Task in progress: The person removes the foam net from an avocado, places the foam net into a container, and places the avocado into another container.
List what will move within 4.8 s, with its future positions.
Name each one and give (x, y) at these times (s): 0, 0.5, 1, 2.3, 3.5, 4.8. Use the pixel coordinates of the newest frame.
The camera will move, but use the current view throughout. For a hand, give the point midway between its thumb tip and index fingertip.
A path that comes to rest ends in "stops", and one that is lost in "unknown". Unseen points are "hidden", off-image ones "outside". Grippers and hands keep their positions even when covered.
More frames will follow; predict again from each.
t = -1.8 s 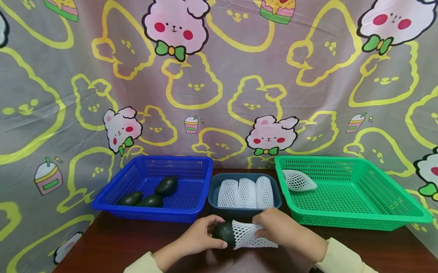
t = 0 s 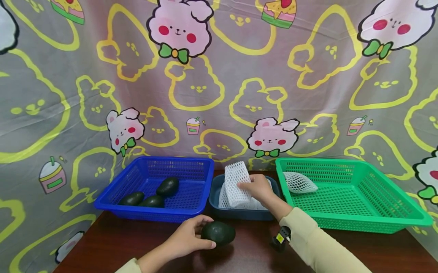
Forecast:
dark green avocado: (218, 233) (219, 233) (219, 233) (217, 232) (188, 188) (179, 195)
white foam net: (237, 184) (227, 186) (223, 189) (226, 191) stops
left hand: (214, 234) (215, 234) (215, 234) (213, 233) (184, 188) (177, 196)
right hand: (239, 186) (229, 189) (228, 192) (234, 182) (206, 202) (199, 204)

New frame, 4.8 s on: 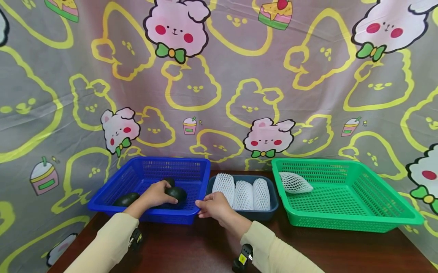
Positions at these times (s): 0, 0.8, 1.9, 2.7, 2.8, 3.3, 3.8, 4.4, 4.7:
left hand: (173, 196) (172, 201) (175, 193) (182, 181) (186, 182) (207, 187) (239, 204) (276, 213) (284, 211)
right hand: (196, 205) (196, 205) (199, 204) (221, 200) (225, 199) (252, 195) (275, 190) (291, 182) (297, 174)

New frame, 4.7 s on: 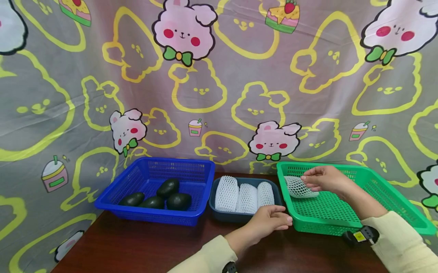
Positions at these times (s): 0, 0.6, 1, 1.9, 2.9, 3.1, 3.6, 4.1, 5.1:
dark green avocado: (298, 187) (298, 187) (298, 187) (296, 188) (297, 188) (297, 188) (298, 179) (301, 170) (303, 177)
white foam net: (300, 187) (300, 187) (300, 187) (298, 189) (296, 188) (296, 188) (296, 180) (299, 169) (303, 177)
right hand: (302, 178) (310, 165) (305, 166) (295, 187) (297, 190) (297, 189) (298, 180) (301, 172) (301, 180)

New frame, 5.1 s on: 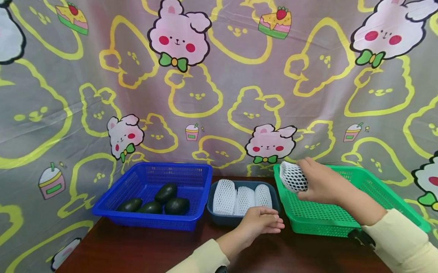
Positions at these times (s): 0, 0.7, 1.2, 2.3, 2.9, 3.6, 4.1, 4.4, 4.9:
dark green avocado: (296, 178) (284, 215) (265, 239) (245, 246) stops
white foam net: (295, 177) (282, 214) (264, 238) (243, 246) (245, 246) (250, 248) (251, 247) stops
left hand: (280, 217) (253, 225) (234, 231) (224, 242) (234, 239) (235, 249) (237, 250) stops
right hand: (297, 182) (282, 216) (266, 241) (245, 250) (244, 251) (256, 249) (259, 252) stops

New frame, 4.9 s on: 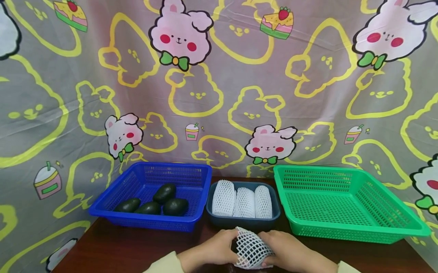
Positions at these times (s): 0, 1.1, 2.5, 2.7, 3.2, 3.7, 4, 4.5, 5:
dark green avocado: (247, 248) (230, 244) (223, 245) (221, 244) (213, 241) stops
white foam net: (253, 248) (249, 247) (253, 246) (257, 241) (258, 220) (251, 192) (246, 193) (244, 198) (244, 198)
left hand: (240, 253) (231, 247) (222, 247) (220, 246) (213, 243) stops
right hand: (259, 256) (264, 252) (256, 247) (259, 242) (265, 221) (253, 194) (250, 195) stops

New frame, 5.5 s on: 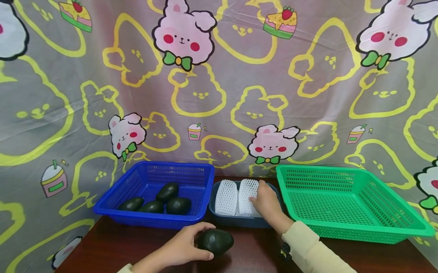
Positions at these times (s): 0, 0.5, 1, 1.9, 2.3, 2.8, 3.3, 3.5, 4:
dark green avocado: (216, 241) (209, 230) (195, 198) (189, 178) (191, 179) (193, 185) (191, 190) stops
left hand: (215, 243) (207, 230) (195, 199) (187, 179) (190, 180) (191, 187) (191, 190) stops
right hand: (255, 192) (236, 195) (214, 206) (201, 212) stops

